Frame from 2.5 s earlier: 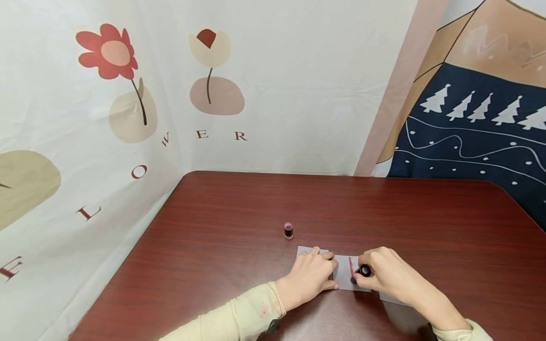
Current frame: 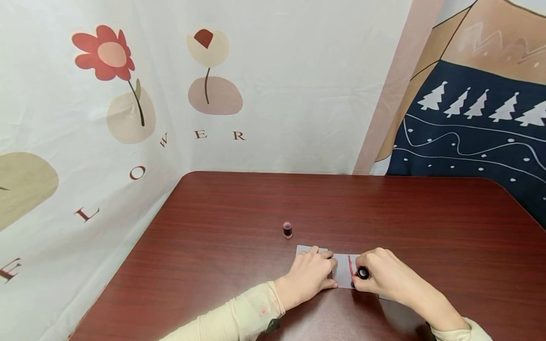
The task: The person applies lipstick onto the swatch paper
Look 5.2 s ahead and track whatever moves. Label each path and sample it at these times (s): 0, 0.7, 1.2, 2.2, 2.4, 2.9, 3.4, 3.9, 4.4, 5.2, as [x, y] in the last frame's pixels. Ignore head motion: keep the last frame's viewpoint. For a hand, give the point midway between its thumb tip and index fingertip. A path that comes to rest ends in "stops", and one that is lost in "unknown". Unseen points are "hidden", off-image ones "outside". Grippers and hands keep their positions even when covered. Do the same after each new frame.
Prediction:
black lipstick tube: [362, 274] [362, 274] [362, 275] [365, 275] [371, 263] [393, 243] [412, 252] [409, 255] [403, 256] [401, 256]
left hand: [328, 279] [328, 280] [328, 279] [329, 278] [329, 279] [329, 268] [365, 284] [380, 297] [378, 292] [377, 291]
right hand: [354, 279] [355, 280] [355, 281] [358, 279] [363, 263] [383, 240] [401, 252] [399, 250] [395, 254] [392, 255]

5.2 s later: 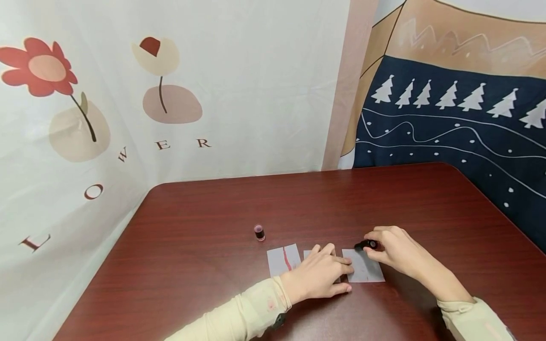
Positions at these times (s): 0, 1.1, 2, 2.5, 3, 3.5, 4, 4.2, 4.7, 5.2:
black lipstick tube: [366, 245] [367, 248] [368, 251] [368, 252] [369, 254] [370, 254] stops
right hand: [358, 246] [359, 251] [358, 254] [359, 256] [359, 258] [360, 259] [360, 260] [361, 261] stops

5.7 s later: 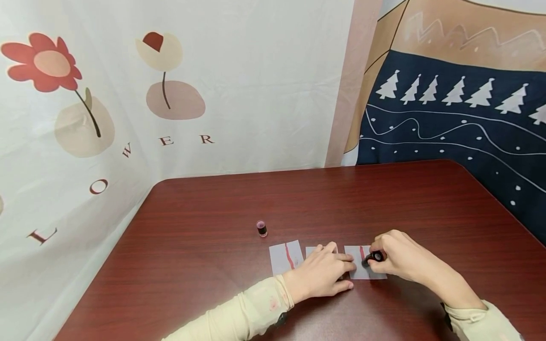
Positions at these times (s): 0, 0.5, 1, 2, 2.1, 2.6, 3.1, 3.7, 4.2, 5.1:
right hand: [365, 263] [365, 265] [367, 267] [369, 268] [369, 269] [369, 270] [370, 271] [370, 272] stops

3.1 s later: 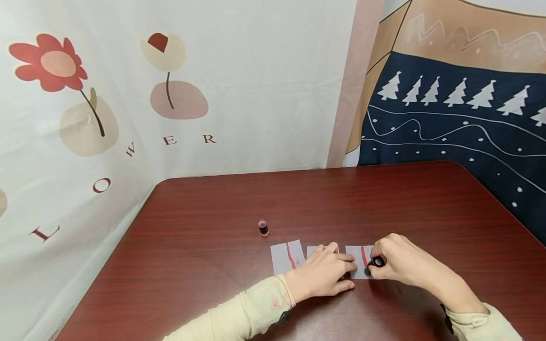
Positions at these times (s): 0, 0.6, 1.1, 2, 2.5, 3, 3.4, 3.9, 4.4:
black lipstick tube: [376, 263] [376, 264] [376, 265] [377, 266] [378, 264] [381, 249] [379, 240] [360, 225] [350, 229]
left hand: [349, 279] [349, 279] [349, 280] [349, 280] [349, 280] [349, 277] [348, 272] [348, 237] [345, 222]
right hand: [371, 270] [371, 271] [371, 272] [371, 274] [372, 270] [375, 250] [375, 241] [363, 230] [353, 236]

